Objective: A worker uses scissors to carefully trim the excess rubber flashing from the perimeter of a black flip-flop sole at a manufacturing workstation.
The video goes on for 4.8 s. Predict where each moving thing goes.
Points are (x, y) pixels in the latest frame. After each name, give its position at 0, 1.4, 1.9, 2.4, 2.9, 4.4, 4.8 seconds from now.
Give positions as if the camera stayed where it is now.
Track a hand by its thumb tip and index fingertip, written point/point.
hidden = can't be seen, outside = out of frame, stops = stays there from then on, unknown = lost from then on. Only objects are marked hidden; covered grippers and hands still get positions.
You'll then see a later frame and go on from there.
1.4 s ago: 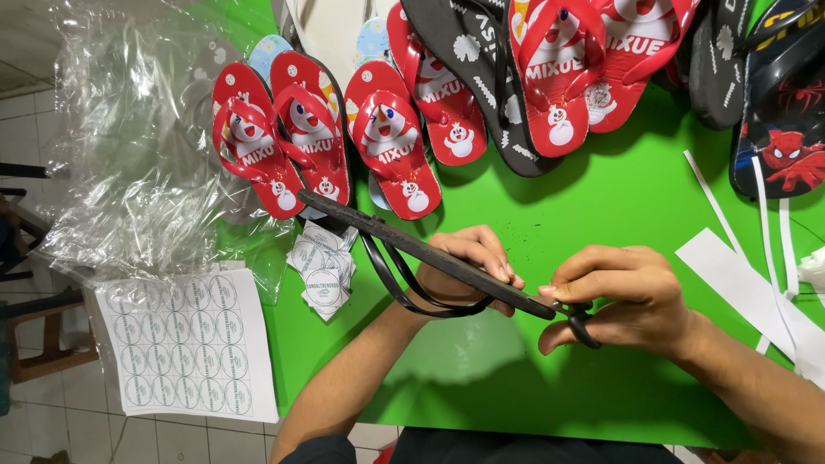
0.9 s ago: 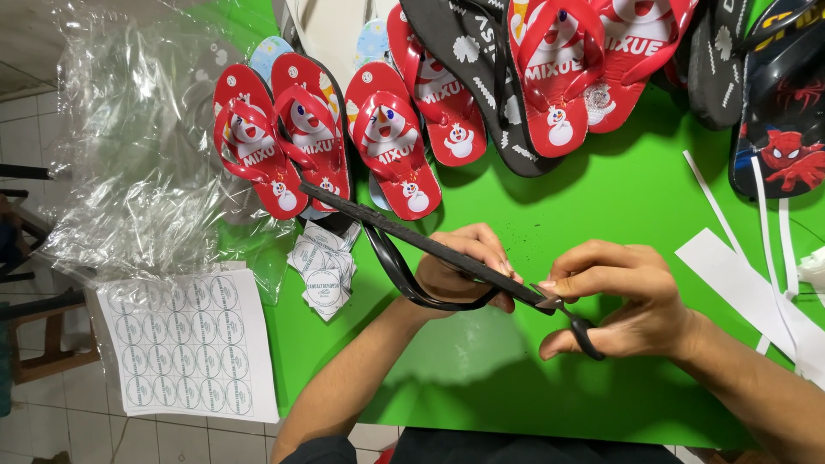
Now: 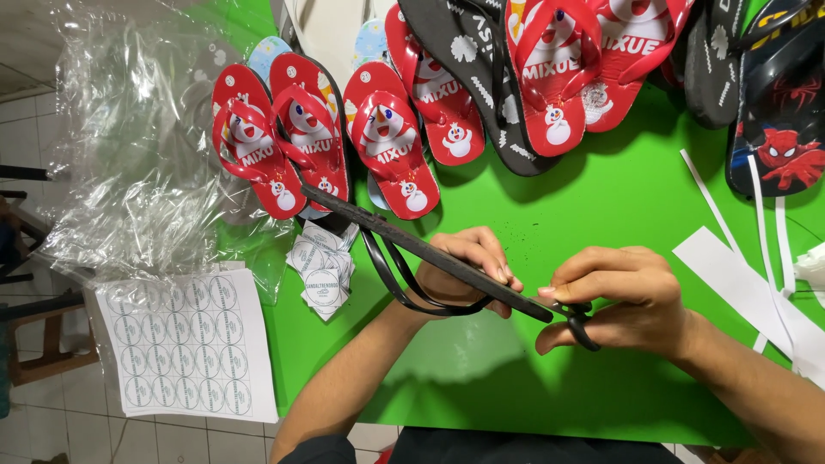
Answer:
right hand: (540, 350)/(548, 295) (541, 349)/(541, 287) (540, 337)/(553, 282) (539, 348)/(545, 287) (539, 343)/(552, 284) (543, 367)/(548, 295) (536, 353)/(548, 296)

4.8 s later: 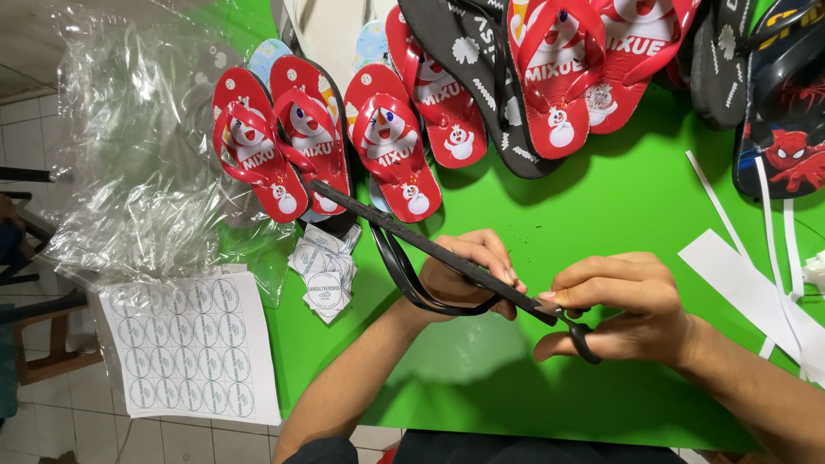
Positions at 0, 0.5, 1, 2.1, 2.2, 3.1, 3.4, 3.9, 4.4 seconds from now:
black-handled scissors: (572, 324) (572, 321) (571, 317) (574, 315) (575, 309) (578, 306) (573, 315) stops
right hand: (540, 360)/(552, 302) (549, 371)/(556, 300) (539, 355)/(549, 297) (541, 344)/(556, 293) (542, 340)/(557, 287) (545, 343)/(563, 286) (542, 356)/(553, 295) (545, 354)/(558, 294) (542, 346)/(552, 292)

